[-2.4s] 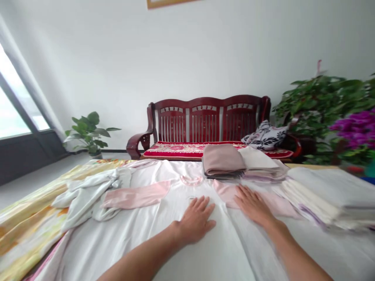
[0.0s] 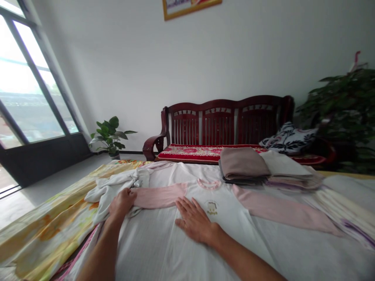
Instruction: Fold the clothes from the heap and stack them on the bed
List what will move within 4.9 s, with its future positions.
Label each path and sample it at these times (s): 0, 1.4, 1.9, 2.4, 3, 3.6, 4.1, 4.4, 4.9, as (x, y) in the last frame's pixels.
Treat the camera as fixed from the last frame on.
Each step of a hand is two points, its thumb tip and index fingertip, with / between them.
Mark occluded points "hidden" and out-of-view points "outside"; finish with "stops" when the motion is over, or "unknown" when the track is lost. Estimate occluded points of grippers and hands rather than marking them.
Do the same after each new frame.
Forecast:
white shirt with pink sleeves: (214, 234) (208, 232) (206, 232) (208, 232) (207, 233) (208, 232) (208, 233) stops
left hand: (136, 192)/(132, 195) (206, 191)/(207, 195) (183, 186)/(185, 185) (180, 188)/(178, 188) (177, 201)/(180, 199) (185, 183)/(183, 187) (182, 193)/(180, 190) (177, 201)/(181, 200) (203, 194)/(200, 188)
right hand: (175, 219)/(175, 202) (213, 188)/(208, 189) (216, 198)/(212, 186) (222, 193)/(220, 184) (227, 194)/(223, 185) (227, 193)/(223, 182) (227, 192)/(226, 181) (229, 194)/(224, 181) (208, 203)/(207, 190)

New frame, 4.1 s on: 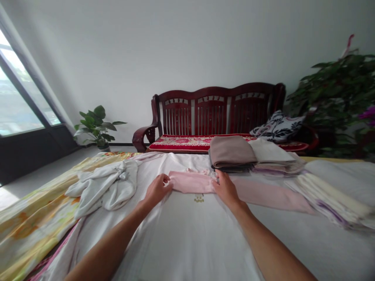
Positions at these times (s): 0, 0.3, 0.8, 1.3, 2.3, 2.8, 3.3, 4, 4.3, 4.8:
white shirt with pink sleeves: (195, 219) (194, 219) (194, 220) (198, 220) (205, 222) (205, 223) (202, 219) stops
left hand: (170, 183)/(169, 180) (165, 191)/(169, 189) (191, 182)/(189, 177) (183, 181)/(178, 174) (224, 200)/(224, 189) (203, 175)/(209, 179) unknown
right hand: (215, 180)/(214, 170) (217, 182)/(213, 169) (196, 191)/(196, 179) (220, 185)/(218, 177) (276, 186)/(274, 187) (228, 169)/(224, 169) (232, 187)/(228, 176) (224, 186)/(221, 176) (221, 185)/(218, 176) (217, 188)/(215, 176)

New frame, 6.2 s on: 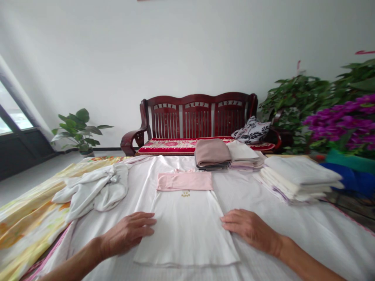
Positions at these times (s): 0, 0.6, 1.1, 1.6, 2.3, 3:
white shirt with pink sleeves: (186, 213) (186, 203) (185, 196) (186, 196) (184, 181) (184, 182)
left hand: (142, 235)/(154, 236) (153, 212)/(155, 211) (154, 211)/(153, 197) (151, 211)/(154, 208) (161, 168)/(162, 170) (157, 189)/(152, 189)
right hand: (231, 228)/(222, 229) (223, 204)/(222, 210) (220, 205)/(216, 195) (223, 211)/(218, 209) (210, 169)/(209, 170) (213, 188)/(217, 190)

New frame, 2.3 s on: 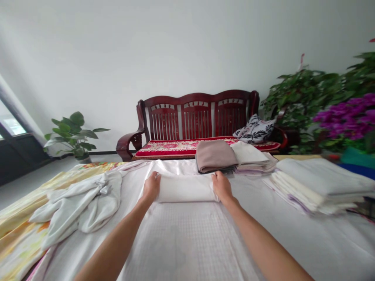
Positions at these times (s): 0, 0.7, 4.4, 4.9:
white shirt with pink sleeves: (185, 188) (185, 189) (199, 191) (212, 199)
left hand: (159, 175)/(160, 177) (154, 201)/(149, 200) (193, 181)/(191, 182) (201, 189)/(198, 181)
right hand: (213, 175)/(213, 175) (218, 197)/(223, 200) (208, 185)/(210, 180) (222, 190)/(213, 183)

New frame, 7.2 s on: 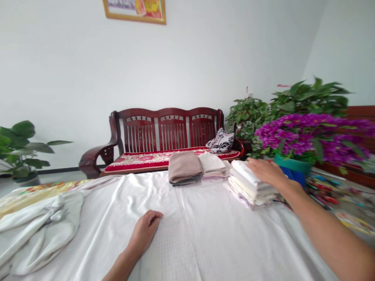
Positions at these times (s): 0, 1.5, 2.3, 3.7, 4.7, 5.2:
white cartoon-print top with silver bow: (36, 229) (22, 205) (148, 220) (146, 201) (141, 213) (135, 201)
left hand: (157, 218)/(162, 217) (57, 179)/(63, 170) (134, 221)/(137, 216) (126, 219)/(132, 213) (142, 170)/(143, 176) (124, 166)/(124, 159)
right hand: (246, 164)/(245, 162) (187, 210)/(184, 202) (186, 206)/(183, 203) (191, 194)/(184, 185) (154, 165)/(161, 165) (153, 181)/(153, 177)

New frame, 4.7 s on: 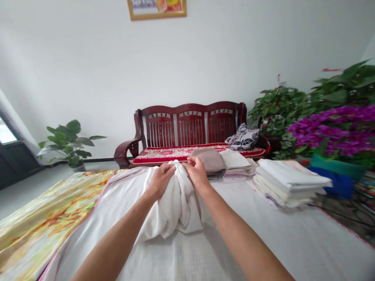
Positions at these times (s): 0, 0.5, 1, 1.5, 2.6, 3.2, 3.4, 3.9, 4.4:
white cartoon-print top with silver bow: (175, 201) (170, 191) (174, 170) (185, 223) (184, 224) (186, 231) (186, 231) (187, 230) (186, 225)
left hand: (174, 165)/(174, 170) (161, 161)/(159, 154) (107, 131)/(101, 120) (148, 182)/(149, 179) (136, 256)/(153, 223) (125, 269)/(139, 263) (129, 260)/(137, 268) (157, 189)/(155, 186) (164, 192)/(166, 185)
right hand: (184, 161)/(189, 161) (184, 175)/(182, 172) (228, 127)/(224, 126) unknown

